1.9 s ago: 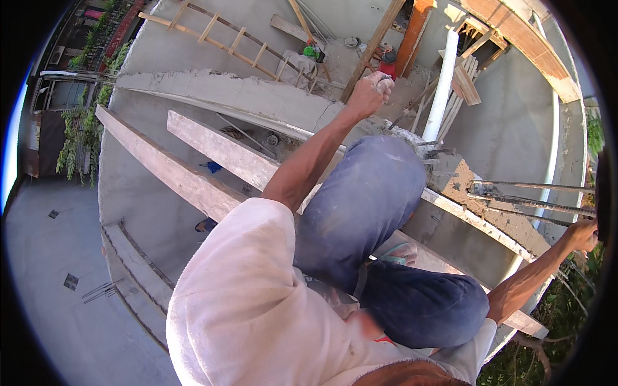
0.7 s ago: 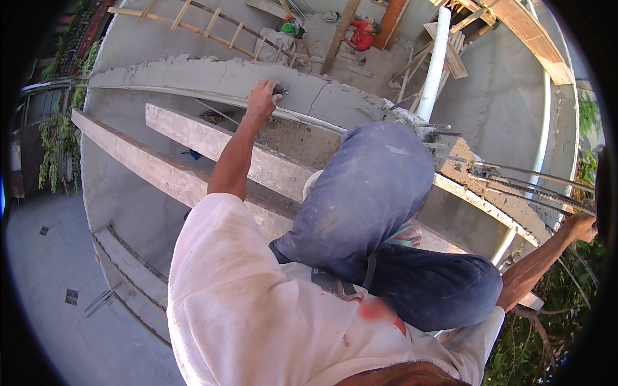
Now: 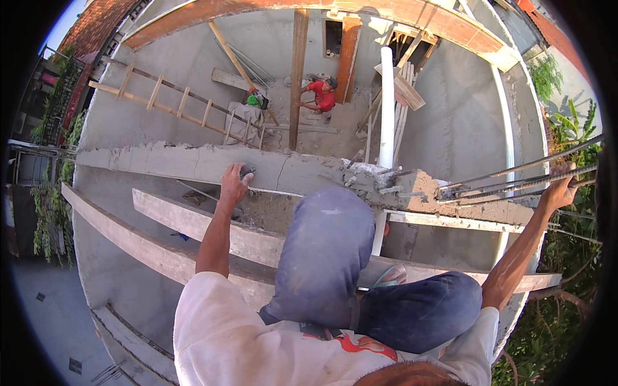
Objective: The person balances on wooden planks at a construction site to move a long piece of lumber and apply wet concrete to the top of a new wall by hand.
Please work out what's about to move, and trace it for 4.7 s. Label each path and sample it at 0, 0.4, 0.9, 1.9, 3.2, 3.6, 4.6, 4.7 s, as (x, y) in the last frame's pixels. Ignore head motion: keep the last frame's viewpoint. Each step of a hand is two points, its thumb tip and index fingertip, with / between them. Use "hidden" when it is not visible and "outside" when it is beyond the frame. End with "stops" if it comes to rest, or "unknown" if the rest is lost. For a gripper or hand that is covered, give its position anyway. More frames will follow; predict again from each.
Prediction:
left hand: (250, 175)/(244, 164) (268, 165)/(261, 154) (342, 173)/(351, 174) (383, 237)/(381, 218) (380, 234)/(379, 215) (378, 222)/(378, 208) (266, 136)/(274, 140) (274, 134)/(282, 139)

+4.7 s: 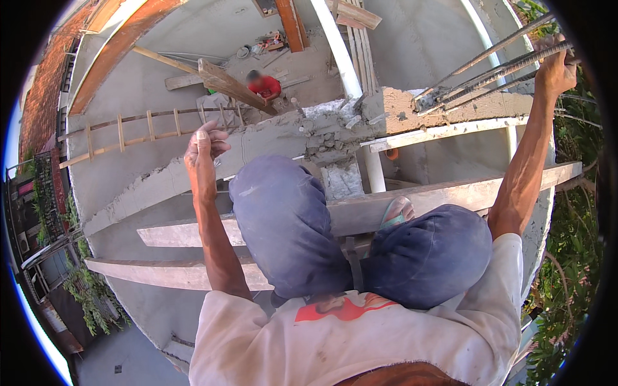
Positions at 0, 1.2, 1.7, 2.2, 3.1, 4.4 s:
left hand: (203, 128)/(219, 125) (194, 147)/(201, 145) (284, 78)/(285, 78) (373, 76)/(355, 78) (374, 90)/(371, 86) (343, 69)/(332, 70)

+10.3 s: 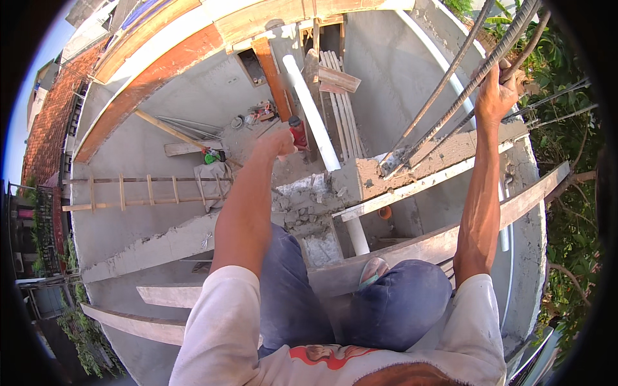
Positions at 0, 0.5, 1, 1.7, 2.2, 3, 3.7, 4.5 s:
long wooden beam: (311, 87) (311, 87) (311, 87) (311, 87) (311, 87) (311, 87) (338, 91) (350, 112)
left hand: (295, 149)/(290, 149) (291, 145)/(288, 146) (292, 143)/(291, 132) (292, 176)/(291, 172) (289, 174)/(288, 172) (283, 176)/(282, 172) (277, 173)/(282, 170) (277, 174)/(283, 172)
right hand: (495, 60)/(493, 58) (499, 57)/(495, 58) (500, 58)/(499, 54) (369, 115)/(380, 95) (347, 83)/(361, 77) (353, 58)/(380, 52) (362, 51)/(382, 51) (402, 78)/(385, 88)

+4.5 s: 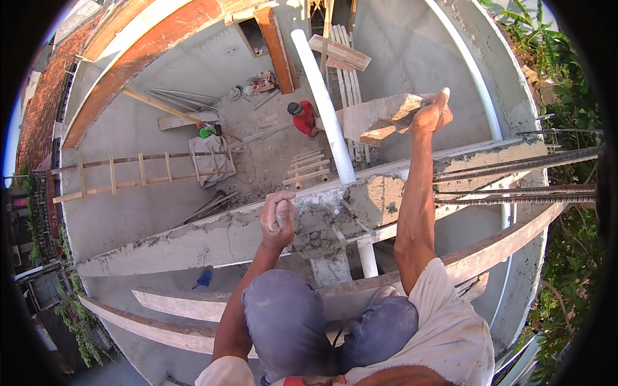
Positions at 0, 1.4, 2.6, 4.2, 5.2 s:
long wooden beam: (375, 118) (430, 178) hidden hidden hidden
right hand: (446, 88)/(422, 94) (567, 210)/(524, 194) unknown

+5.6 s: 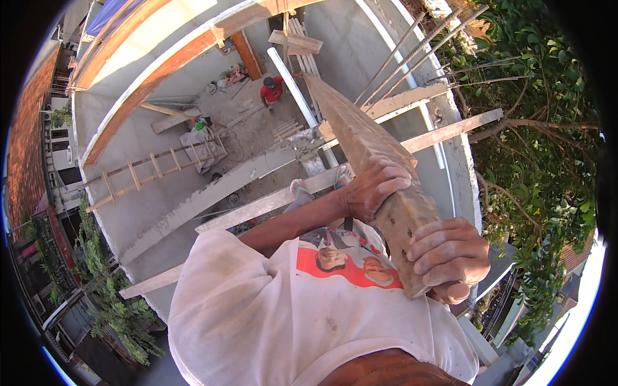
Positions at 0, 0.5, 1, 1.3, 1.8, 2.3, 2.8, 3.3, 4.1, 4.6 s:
long wooden beam: (367, 147) (367, 157) (362, 162) (349, 157) (330, 163) (332, 170) (336, 183) (340, 189) (337, 174) (338, 177)
left hand: (400, 216)/(407, 184) (393, 240)/(411, 208) (393, 234)/(415, 211) (415, 221)/(433, 189) (404, 223)/(422, 188) (381, 235)/(403, 213) (366, 258)/(386, 241) (354, 269)/(377, 254) (351, 264)/(373, 251) (353, 262)/(374, 251)
right hand: (461, 300)/(430, 273) (456, 314)/(421, 291) (471, 308)/(433, 285) (517, 274)/(468, 264) (507, 288)/(452, 272) (456, 305)/(416, 292) (419, 324)/(387, 312) (389, 327)/(373, 320) (385, 318)/(368, 315) (386, 320)/(368, 316)

